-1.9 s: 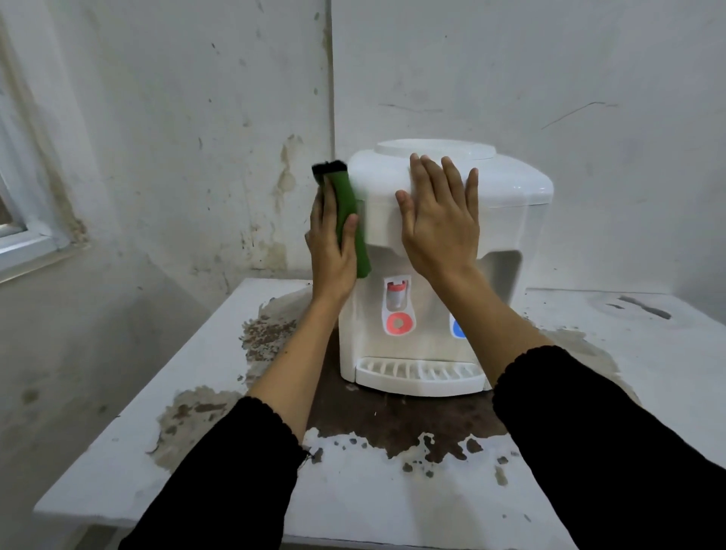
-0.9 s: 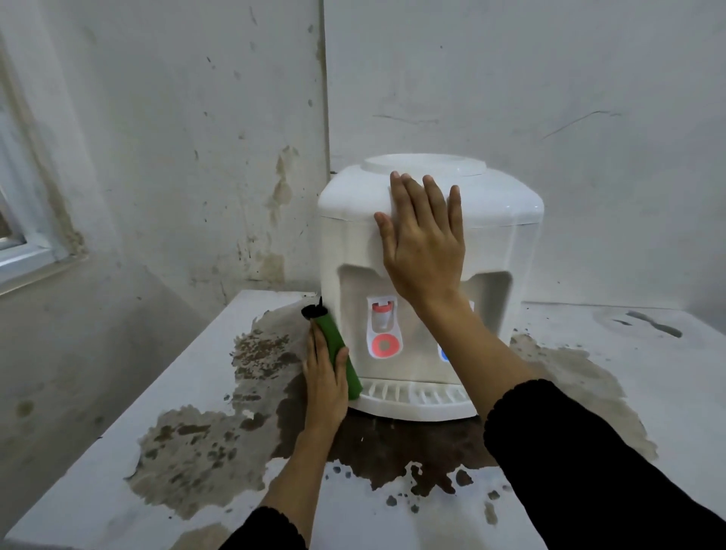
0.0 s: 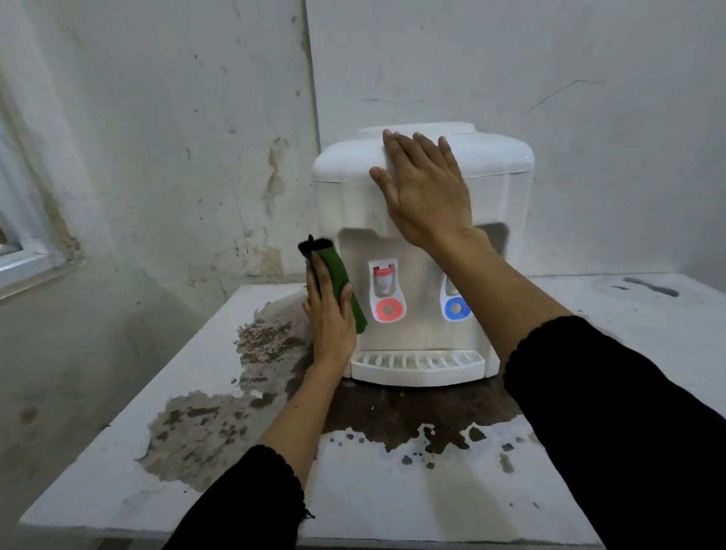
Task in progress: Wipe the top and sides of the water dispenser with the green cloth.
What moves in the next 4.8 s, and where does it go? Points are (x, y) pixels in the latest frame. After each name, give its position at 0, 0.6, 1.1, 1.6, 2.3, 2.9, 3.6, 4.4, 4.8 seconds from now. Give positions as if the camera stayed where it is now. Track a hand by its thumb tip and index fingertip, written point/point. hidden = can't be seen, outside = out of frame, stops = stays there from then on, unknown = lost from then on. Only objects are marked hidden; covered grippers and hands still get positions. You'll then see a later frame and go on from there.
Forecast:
green cloth with black trim: (335, 281) (321, 332) (335, 401) (439, 386) (424, 316) (419, 296) (424, 276) (454, 331) (459, 339)
left hand: (346, 280)/(313, 253) (319, 315)/(298, 294) (308, 347)/(348, 350) (330, 290)/(300, 268) (353, 298)/(317, 256) stops
right hand: (378, 167)/(391, 127) (383, 181)/(390, 132) (359, 375)/(335, 350) (438, 354)/(449, 355) (397, 330)/(406, 311) (413, 348)/(400, 299) (408, 322)/(417, 280) (436, 356)/(445, 305) (450, 355)/(463, 310)

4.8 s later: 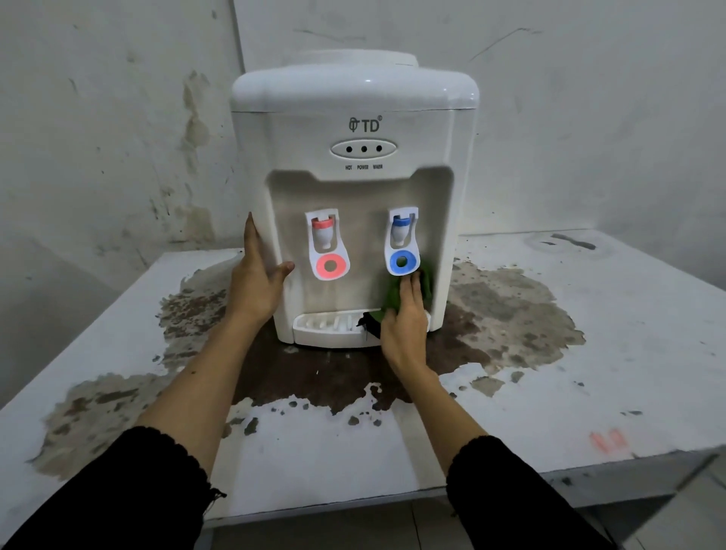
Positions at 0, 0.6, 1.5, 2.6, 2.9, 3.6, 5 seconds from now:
green cloth with black trim: (405, 295) (425, 291) (422, 278) (293, 291) (285, 275) (277, 213) (255, 227)
left hand: (292, 259)/(248, 214) (293, 259)/(249, 216) (292, 258)/(250, 215) (276, 257)/(255, 216) (273, 255)/(256, 216) (252, 253)/(256, 223) (224, 212)/(218, 186)
right hand: (396, 312)/(409, 265) (434, 303)/(443, 255) (430, 297)/(429, 250) (302, 324)/(297, 268) (289, 304)/(292, 247) (273, 257)/(285, 199) (422, 165)/(465, 133)

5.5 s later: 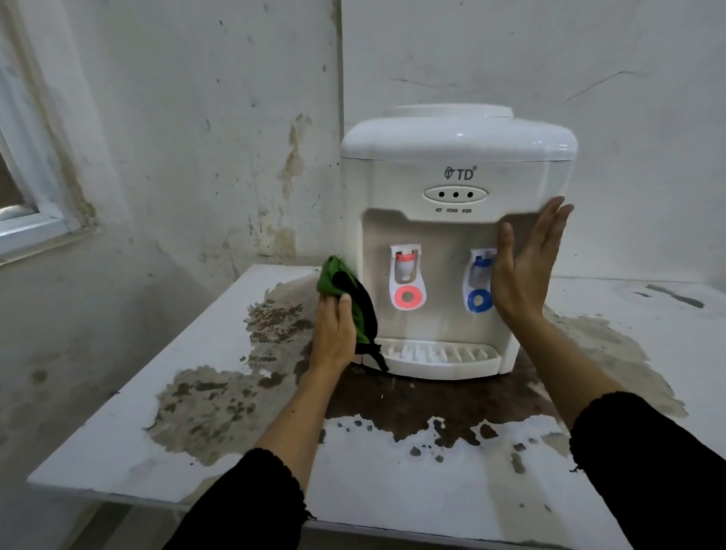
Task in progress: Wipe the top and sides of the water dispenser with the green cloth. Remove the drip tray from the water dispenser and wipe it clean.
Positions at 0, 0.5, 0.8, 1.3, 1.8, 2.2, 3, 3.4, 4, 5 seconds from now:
green cloth with black trim: (349, 301) (358, 318) (373, 309) (384, 306) (404, 345) (420, 388) (466, 359) (457, 361) (510, 351) (522, 379)
left hand: (343, 291)/(343, 282) (361, 315)/(348, 305) (374, 328)/(356, 308) (373, 350)/(386, 313) (384, 341)/(401, 312) (426, 362)/(424, 334) (365, 292)/(324, 268) (368, 295)/(337, 260) stops
right hand: (505, 221)/(560, 198) (512, 225)/(563, 198) (512, 223)/(561, 197) (514, 228)/(559, 198) (514, 226)/(560, 197) (520, 250)/(543, 222) (442, 315)/(451, 307) (432, 339)/(420, 314) (489, 356)/(481, 341) (438, 355)/(422, 339)

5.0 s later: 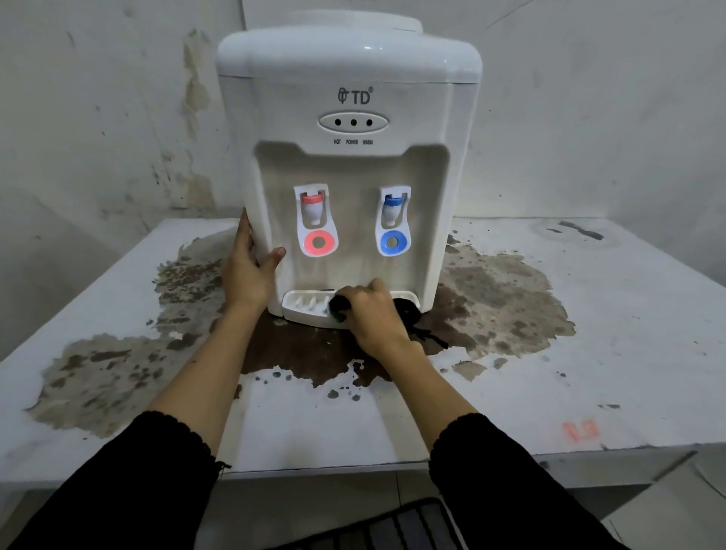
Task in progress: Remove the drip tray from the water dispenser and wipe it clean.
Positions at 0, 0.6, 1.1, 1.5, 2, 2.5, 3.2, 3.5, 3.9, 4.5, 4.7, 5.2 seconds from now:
green cloth with black trim: (403, 314) (436, 360) (447, 361) (467, 369) (467, 369) (467, 369) (467, 369) (451, 386) (456, 382) (440, 352) (417, 370) (379, 371)
white slotted drip tray: (346, 307) (353, 310) (355, 307) (349, 307) (349, 307) (350, 301) (336, 329) (323, 338) (325, 329) (322, 330) (319, 329) (270, 321)
left hand: (283, 247)/(247, 212) (295, 299)/(280, 305) (292, 298)/(278, 307) (294, 301)/(278, 307) (296, 302)/(280, 306) (295, 298)/(283, 302) (287, 339)/(267, 301) (273, 328)/(257, 299) (277, 319)/(274, 304) (263, 307)/(265, 304) (260, 308)/(267, 305) (254, 304)/(285, 306)
right hand: (357, 300)/(342, 285) (420, 310)/(425, 313) (427, 309)/(432, 303) (403, 295)/(423, 305) (413, 301)/(423, 311) (413, 290)/(426, 304) (406, 312)/(420, 326) (438, 309)/(429, 325) (416, 330)/(429, 313) (429, 262)/(434, 269) (377, 249)/(386, 259) (281, 326)/(284, 310)

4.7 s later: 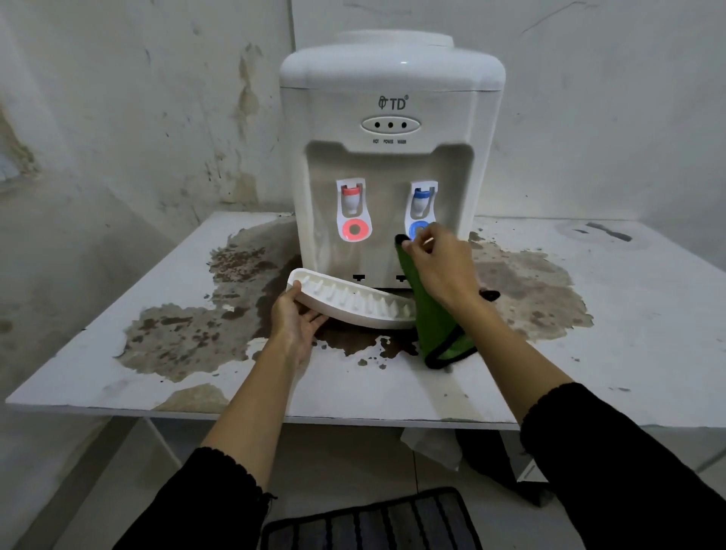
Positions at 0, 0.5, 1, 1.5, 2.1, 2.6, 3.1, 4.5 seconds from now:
green cloth with black trim: (437, 315) (406, 324) (399, 326) (406, 337) (416, 328) stops
white slotted drip tray: (354, 301) (316, 291) (319, 288) (312, 285) (318, 291) (324, 288) (327, 289) (340, 283)
left hand: (302, 285)/(307, 284) (298, 280)/(323, 284) (250, 273)/(266, 279) (239, 281)/(254, 282) (249, 279)/(264, 280) (255, 279)/(274, 280) (260, 278)/(276, 279) (271, 268)/(293, 278)
right hand: (406, 235)/(414, 244) (320, 299)/(323, 287) (400, 267)/(400, 264) (379, 290)/(373, 274) (370, 299)/(366, 288) (364, 299)/(364, 275) (367, 306)/(369, 288) (376, 290)/(373, 269)

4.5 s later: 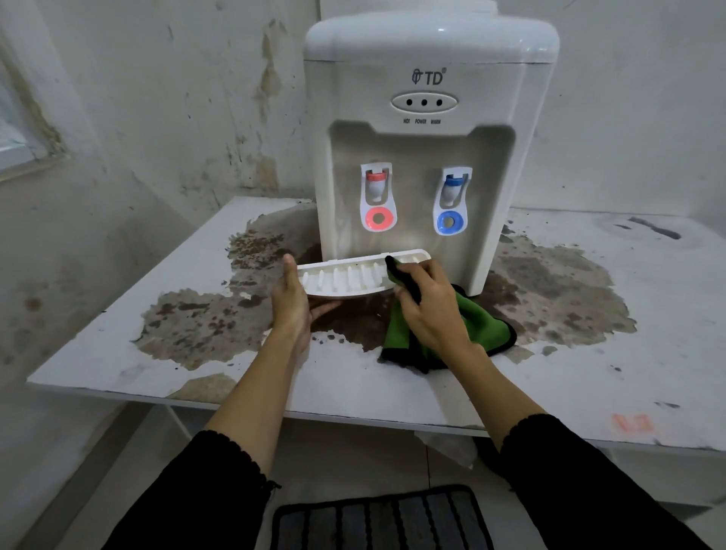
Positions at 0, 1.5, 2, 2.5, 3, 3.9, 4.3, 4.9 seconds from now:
green cloth with black trim: (448, 330) (442, 311) (434, 305) (441, 306) (451, 311) (448, 302) (449, 302) (453, 297)
white slotted drip tray: (361, 274) (384, 272) (384, 272) (388, 264) (400, 268) (403, 265) (399, 270) (402, 265)
left hand: (289, 257)/(312, 268) (314, 251)/(334, 267) (319, 248)/(335, 261) (324, 238)/(339, 250) (332, 240)/(345, 254) (336, 241)/(352, 257) (329, 245)/(345, 259) (328, 236)/(349, 257)
right hand: (398, 284)/(397, 261) (392, 269)/(391, 260) (392, 260)/(386, 250) (387, 263)/(388, 263) (397, 273)/(395, 272) (389, 261)/(387, 257) (390, 267)/(387, 265) (392, 263)/(391, 254)

